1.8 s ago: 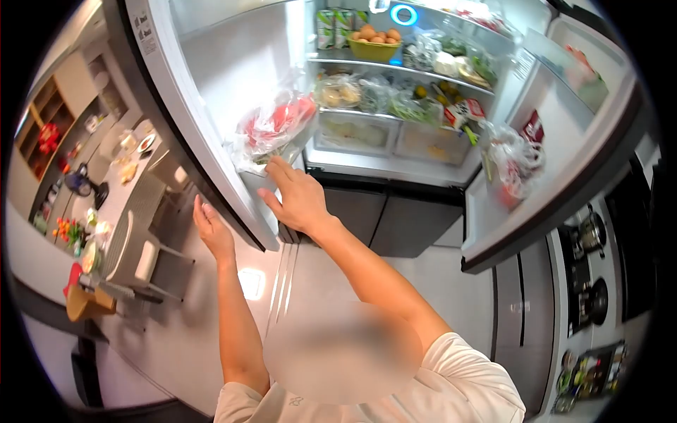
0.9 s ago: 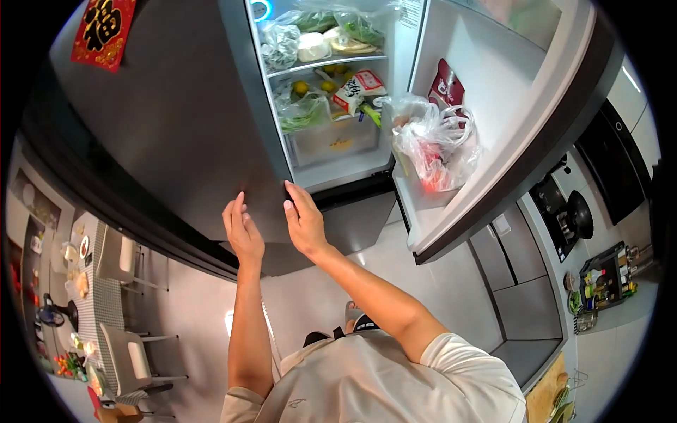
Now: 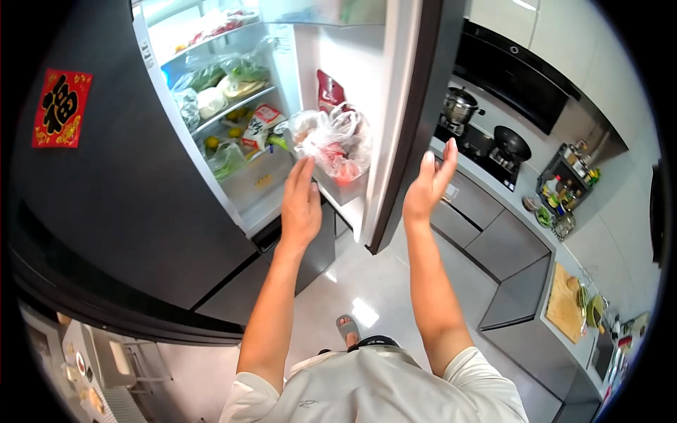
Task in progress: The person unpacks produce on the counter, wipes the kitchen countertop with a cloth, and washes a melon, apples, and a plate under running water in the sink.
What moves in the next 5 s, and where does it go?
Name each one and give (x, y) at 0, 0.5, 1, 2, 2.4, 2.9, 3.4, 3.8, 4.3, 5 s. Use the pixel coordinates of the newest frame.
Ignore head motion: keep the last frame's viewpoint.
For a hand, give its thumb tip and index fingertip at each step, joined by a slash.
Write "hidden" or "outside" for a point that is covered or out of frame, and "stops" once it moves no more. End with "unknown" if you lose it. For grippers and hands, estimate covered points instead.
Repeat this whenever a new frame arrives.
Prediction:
dark fridge door with display panel: (397, 116) (325, 118) (242, 117) (404, 158) hidden hidden hidden hidden hidden hidden
pair of brown chopsticks: hidden hidden hidden hidden (592, 352) (592, 352) (592, 352) (592, 352) (592, 347) (591, 335)
left hand: (313, 188)/(313, 159) (286, 214)/(269, 186) (230, 211)/(223, 190) (474, 289)/(481, 280) (555, 322)/(560, 317) (587, 329)/(590, 327) (591, 323)/(593, 318) (595, 319)/(598, 309) (596, 337)/(598, 334) (598, 329)/(599, 326)
right hand: (431, 155)/(451, 141) (391, 172)/(363, 171) (262, 157)/(251, 160) (509, 294)/(500, 292) (569, 337)/(566, 335) (587, 344)/(585, 344) (598, 331)/(597, 330) (602, 324)/(602, 320) (594, 354)/(595, 354) (595, 342)/(594, 343)

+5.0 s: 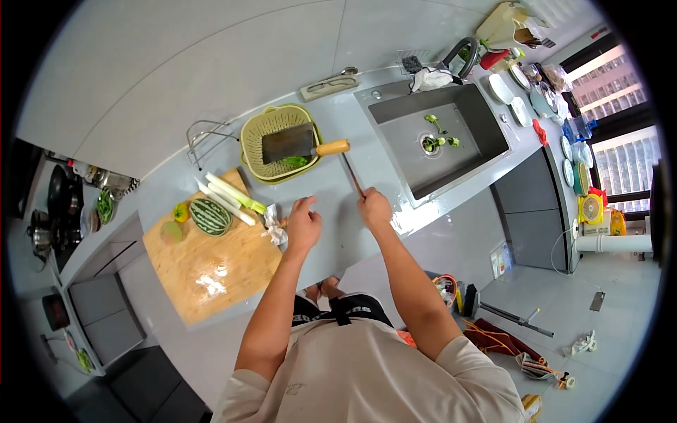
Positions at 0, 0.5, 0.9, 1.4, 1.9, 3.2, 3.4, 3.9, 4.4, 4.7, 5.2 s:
pair of brown chopsticks: (353, 177) (321, 151) stops
crumpled tissue and food scraps: (275, 227) (275, 227) (279, 226) (286, 227) (317, 223) (442, 252) (475, 292) (481, 304) hidden hidden hidden
left hand: (315, 214)/(316, 199) (285, 199)/(286, 174) (268, 234)/(267, 213) (286, 225)/(280, 232) (312, 225)/(316, 213) (441, 260)/(448, 248) (474, 298)/(479, 290) (476, 302)/(477, 298) (476, 227)/(474, 218) (497, 193)/(495, 186) (538, 160)/(536, 155)
right hand: (363, 199)/(368, 196) (332, 171)/(334, 163) (297, 235)/(292, 214) (311, 236)/(307, 222) (327, 229)/(327, 213) (445, 261)/(453, 248) (475, 299)/(483, 291) (478, 315)/(479, 311) (486, 241)/(485, 233) (499, 216)/(496, 209) (542, 171)/(540, 167)

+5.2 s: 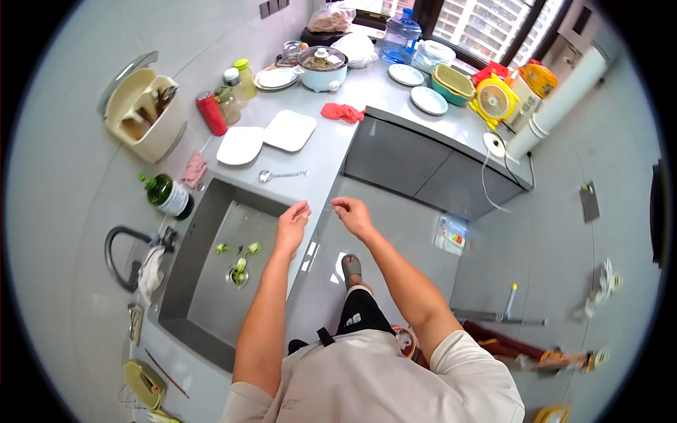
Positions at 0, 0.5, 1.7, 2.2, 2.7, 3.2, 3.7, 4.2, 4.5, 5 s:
red cleaning cloth: (342, 112) (340, 109) (224, 376) outside outside outside (196, 412) (189, 410) stops
left hand: (308, 213)/(306, 202) (326, 148)/(322, 144) (221, 391)/(214, 383) outside outside outside (181, 418)/(174, 411) (153, 411)/(149, 406) (167, 418)/(162, 414) (177, 415)/(173, 409)
right hand: (337, 205)/(333, 201) (347, 114)/(341, 102) (211, 382)/(209, 378) outside outside outside (185, 399)/(186, 395) (170, 406)/(159, 399) (172, 393)/(167, 384) (163, 393)/(167, 390)

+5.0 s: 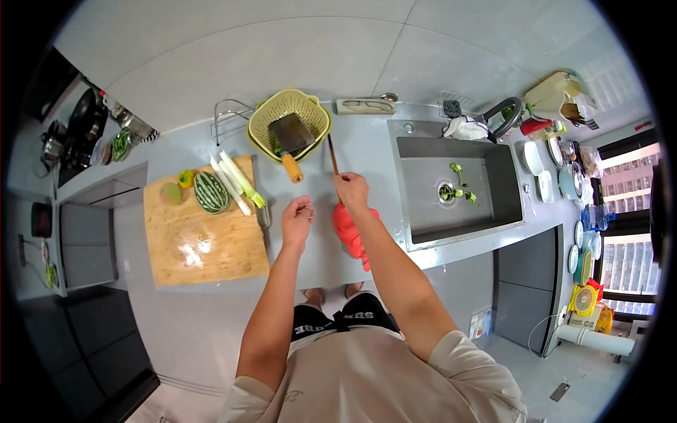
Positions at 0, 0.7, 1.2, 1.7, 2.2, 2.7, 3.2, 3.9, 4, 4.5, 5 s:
pair of brown chopsticks: (333, 157) (311, 134) stops
red cleaning cloth: (351, 229) (351, 229) (325, 211) (388, 169) (404, 157) (356, 208) (378, 239) (453, 229) (451, 217) (318, 241) (355, 175)
left hand: (307, 207)/(310, 198) (320, 205)/(323, 196) (295, 217)/(296, 207) (322, 206)/(326, 195) (332, 202)/(340, 190) (310, 226)/(315, 216) (350, 228)/(358, 220) (407, 229)/(414, 220) (394, 227)/(402, 218) (282, 254)/(282, 241) (304, 225)/(308, 217)
right hand: (338, 177)/(338, 180) (345, 142)/(348, 142) (321, 228)/(312, 213) (383, 179)/(382, 161) (400, 165)/(404, 149) (355, 222)/(351, 205) (381, 255)/(382, 242) (456, 234)/(459, 227) (453, 222)/(455, 216) (313, 259)/(303, 252) (353, 189)/(346, 174)

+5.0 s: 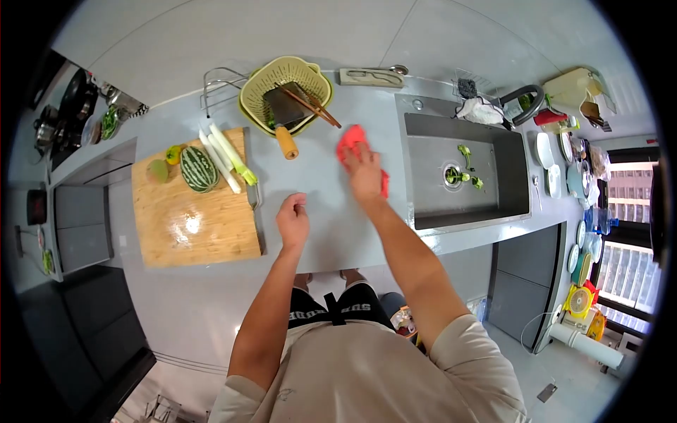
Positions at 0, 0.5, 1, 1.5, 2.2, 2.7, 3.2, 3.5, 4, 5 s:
red cleaning cloth: (357, 151) (387, 153) (369, 154) stops
green striped melon: (199, 169) (199, 169) (199, 169) (199, 169) (205, 183) (404, 197) (465, 167) (488, 157) (487, 151) (473, 166)
left hand: (298, 206)/(303, 197) (322, 208)/(329, 196) (231, 231)/(229, 221) (199, 203)/(198, 193) (199, 185)/(203, 185) (400, 203)/(392, 184) (474, 165)/(467, 161) (497, 158)/(488, 153) (498, 152)/(488, 147) (490, 175)/(471, 149)
right hand: (354, 167)/(346, 151) (396, 151)/(398, 138) (296, 232)/(290, 219) (230, 205)/(227, 198) (214, 207)/(206, 188) (421, 220)/(434, 199) (495, 178)/(492, 169) (515, 146)/(512, 139) (513, 135)/(511, 127) (488, 143)/(485, 146)

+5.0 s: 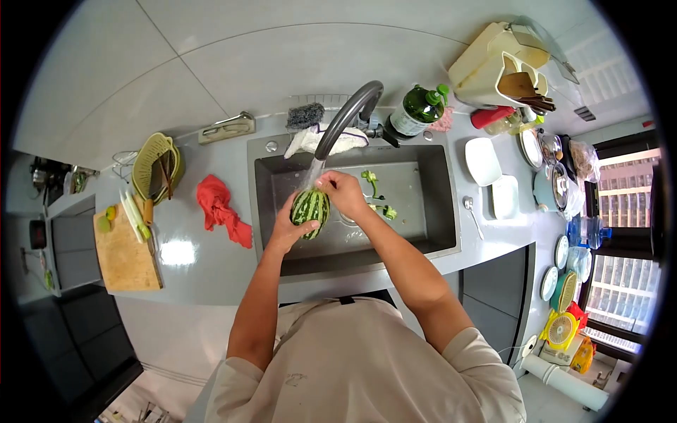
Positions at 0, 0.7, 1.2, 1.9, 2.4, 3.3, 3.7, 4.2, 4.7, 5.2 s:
green striped melon: (310, 211) (300, 199) (305, 186) (310, 193) (316, 194) (318, 189) (318, 192) (313, 193) (320, 200) (311, 202)
left hand: (319, 223)/(304, 192) (295, 193)/(298, 185) (292, 172)/(306, 174) (293, 171)/(307, 172) (302, 167)/(312, 170) (300, 173)/(305, 166) (303, 175)/(307, 172) (293, 173)/(303, 169) (298, 172)/(308, 169) (291, 192)/(298, 183)
right hand: (320, 183)/(321, 185) (332, 189)/(333, 179) (312, 181)/(317, 163) (321, 177)/(316, 175) (320, 185)/(331, 168) (332, 169)/(322, 167) (327, 177)/(329, 175) (314, 190)/(328, 176) (320, 197)/(335, 178) (311, 206)/(324, 191)

